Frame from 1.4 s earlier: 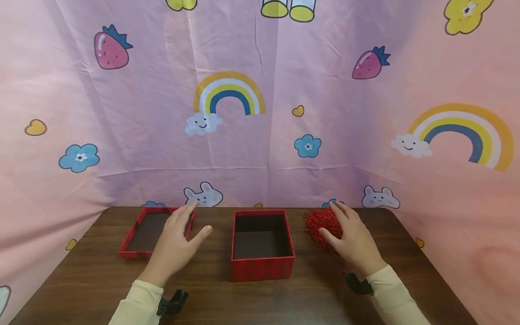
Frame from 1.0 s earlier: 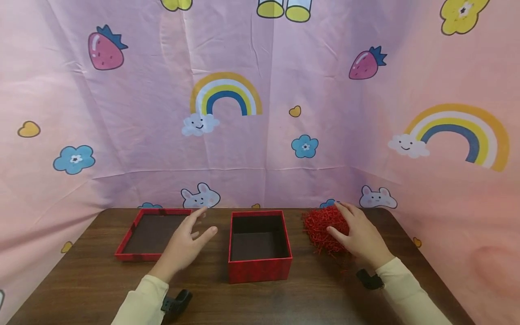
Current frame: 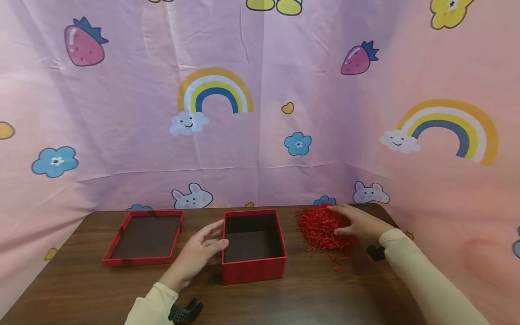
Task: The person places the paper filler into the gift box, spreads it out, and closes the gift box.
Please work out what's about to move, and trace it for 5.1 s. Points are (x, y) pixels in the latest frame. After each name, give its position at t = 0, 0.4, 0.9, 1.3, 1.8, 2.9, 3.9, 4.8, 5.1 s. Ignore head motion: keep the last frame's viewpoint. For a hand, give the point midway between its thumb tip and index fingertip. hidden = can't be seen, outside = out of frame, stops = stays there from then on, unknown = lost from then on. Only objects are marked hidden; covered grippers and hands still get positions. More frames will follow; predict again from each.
clump of red shredded paper: (325, 221) (326, 223) (325, 224) (326, 221) (324, 217) (331, 204) (334, 189) (338, 177) (337, 171)
right hand: (322, 219) (322, 224) (325, 223) (326, 220) (327, 215) (331, 201) (334, 183) (337, 169) (338, 161)

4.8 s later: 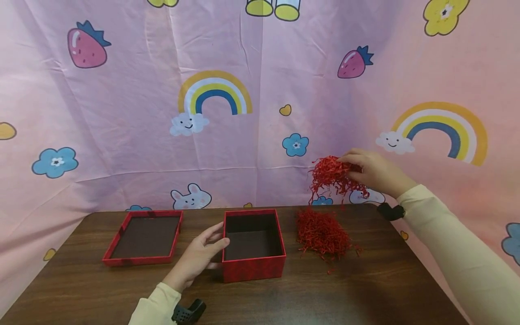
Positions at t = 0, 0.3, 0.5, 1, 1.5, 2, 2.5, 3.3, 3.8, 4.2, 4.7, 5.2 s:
clump of red shredded paper: (334, 174) (335, 168) (336, 163) (336, 156) (327, 153) (306, 168) (269, 192) (243, 234) (239, 241) (238, 241) (245, 245) (240, 246)
right hand: (334, 169) (335, 162) (334, 159) (335, 151) (328, 146) (304, 161) (268, 188) (240, 228) (236, 238) (233, 238) (240, 230) (236, 247)

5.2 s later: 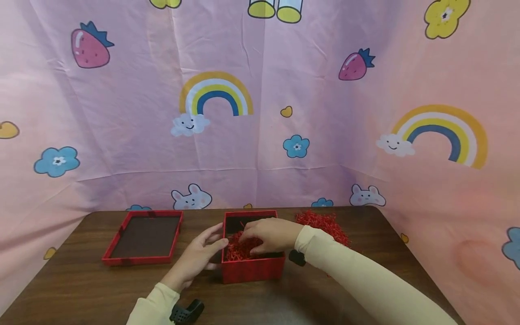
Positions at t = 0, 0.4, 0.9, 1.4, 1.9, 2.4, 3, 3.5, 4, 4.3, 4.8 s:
clump of red shredded paper: (323, 226) (323, 226) (323, 226) (323, 226) (317, 231) (319, 233) (323, 232) (324, 224) (325, 216) (325, 212) (326, 204)
right hand: (236, 248) (255, 224) (300, 202) (311, 224) (309, 232) (313, 232) (318, 227) (319, 219) (323, 211) (324, 208) (325, 200)

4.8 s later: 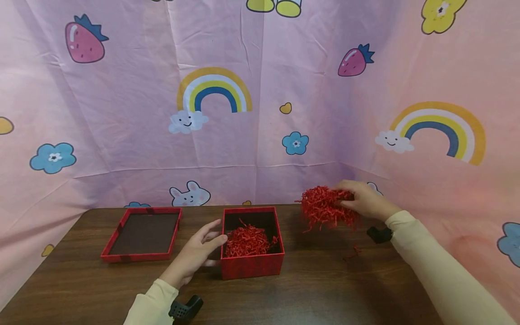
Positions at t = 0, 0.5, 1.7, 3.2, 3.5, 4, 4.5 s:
clump of red shredded paper: (327, 206) (326, 200) (280, 201) (240, 238) (239, 238) (250, 238) (237, 237)
right hand: (324, 198) (322, 193) (275, 193) (233, 251) (231, 248) (252, 212) (230, 253)

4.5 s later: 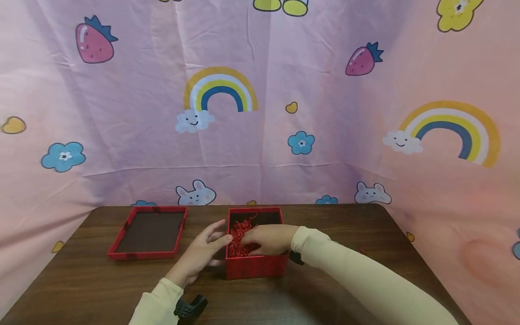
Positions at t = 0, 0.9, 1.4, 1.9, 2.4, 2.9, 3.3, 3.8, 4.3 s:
clump of red shredded paper: (242, 237) (255, 239) stops
small red paper strand: (360, 257) (360, 257) (358, 257) (356, 257) (350, 250) (346, 228) (332, 210) (288, 208) (256, 228)
right hand: (235, 253) (289, 217) (341, 242) (349, 254) (345, 251) (340, 229) (325, 211) (283, 209) (253, 226)

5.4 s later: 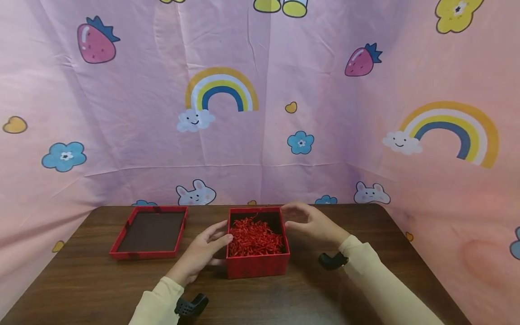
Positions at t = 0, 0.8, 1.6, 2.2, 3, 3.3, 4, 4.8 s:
red gift box lid: (151, 232) (151, 232) (151, 232) (151, 232) (151, 232) (154, 231) (171, 210) (234, 195)
left hand: (222, 228) (222, 227) (222, 227) (200, 209) (115, 209) (121, 226) (136, 211) (197, 190)

